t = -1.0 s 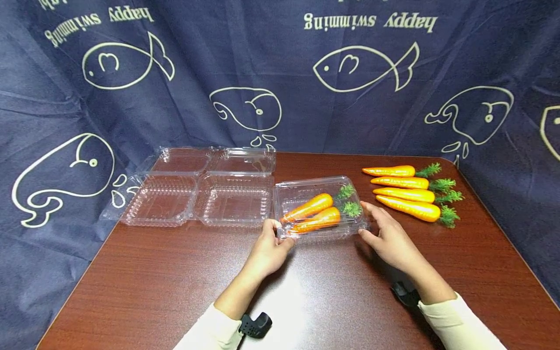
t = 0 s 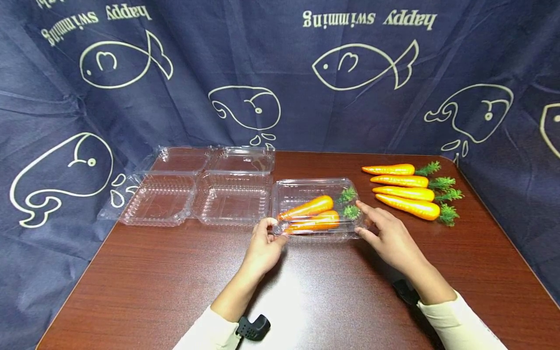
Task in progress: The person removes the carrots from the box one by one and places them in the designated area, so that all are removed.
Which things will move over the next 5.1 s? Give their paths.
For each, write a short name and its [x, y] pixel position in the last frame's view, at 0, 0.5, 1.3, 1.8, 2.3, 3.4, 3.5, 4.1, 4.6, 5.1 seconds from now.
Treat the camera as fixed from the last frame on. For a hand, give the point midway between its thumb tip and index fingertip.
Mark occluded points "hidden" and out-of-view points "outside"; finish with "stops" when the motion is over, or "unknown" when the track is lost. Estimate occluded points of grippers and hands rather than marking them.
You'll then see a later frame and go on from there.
clear plastic clamshell box: [318, 208] [318, 209] [317, 208] [318, 207] [319, 204] [317, 197] [318, 195] [318, 191] [314, 192] [314, 194]
right hand: [362, 218] [362, 218] [363, 217] [365, 211] [367, 189] [367, 165] [366, 164] [358, 163] [352, 171] [350, 176]

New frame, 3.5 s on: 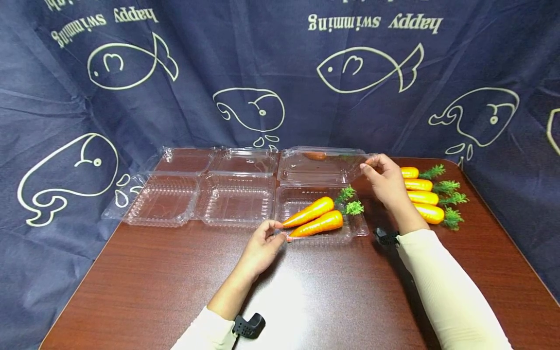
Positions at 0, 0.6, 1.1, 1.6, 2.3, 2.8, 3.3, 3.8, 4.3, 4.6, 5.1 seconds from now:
right hand: [370, 166] [362, 165] [356, 173] [354, 179] [355, 169] [334, 171] [316, 185] [308, 203] [307, 213] [308, 216] [310, 218]

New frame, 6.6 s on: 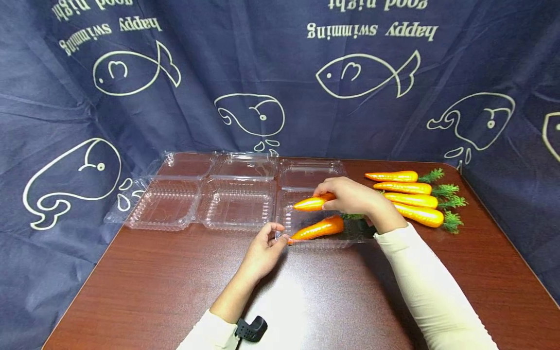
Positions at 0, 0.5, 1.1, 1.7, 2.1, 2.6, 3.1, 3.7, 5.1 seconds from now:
orange toy carrot: [328, 201] [346, 200] [371, 202] [392, 212] [407, 220] [413, 224] [413, 224] [413, 224] [417, 225]
right hand: [325, 205] [343, 202] [368, 205] [389, 211] [406, 219] [414, 224] [413, 223] [412, 223] [390, 211]

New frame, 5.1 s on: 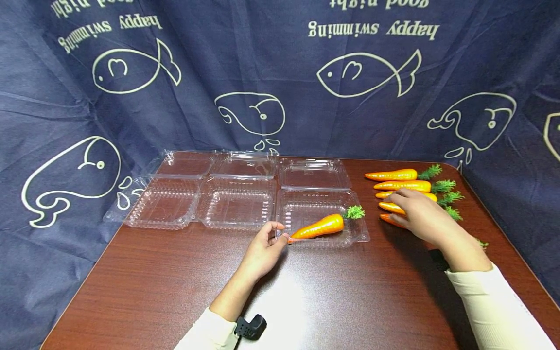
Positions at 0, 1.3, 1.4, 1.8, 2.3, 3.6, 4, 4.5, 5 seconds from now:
orange toy carrot: [324, 227] [324, 227] [324, 227] [324, 227] [323, 227] [324, 214] [334, 207] [356, 212] [389, 219]
right hand: [390, 210] [338, 225] [334, 227] [327, 228] [324, 231] [325, 217] [337, 210] [360, 216] [391, 223]

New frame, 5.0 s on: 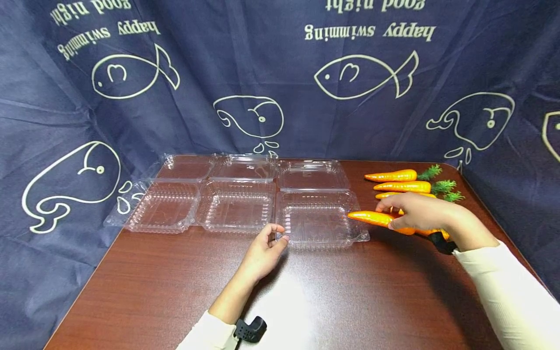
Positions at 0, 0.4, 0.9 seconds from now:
orange toy carrot: [388, 221] [409, 229] [415, 239]
right hand: [390, 224] [410, 230] [417, 240]

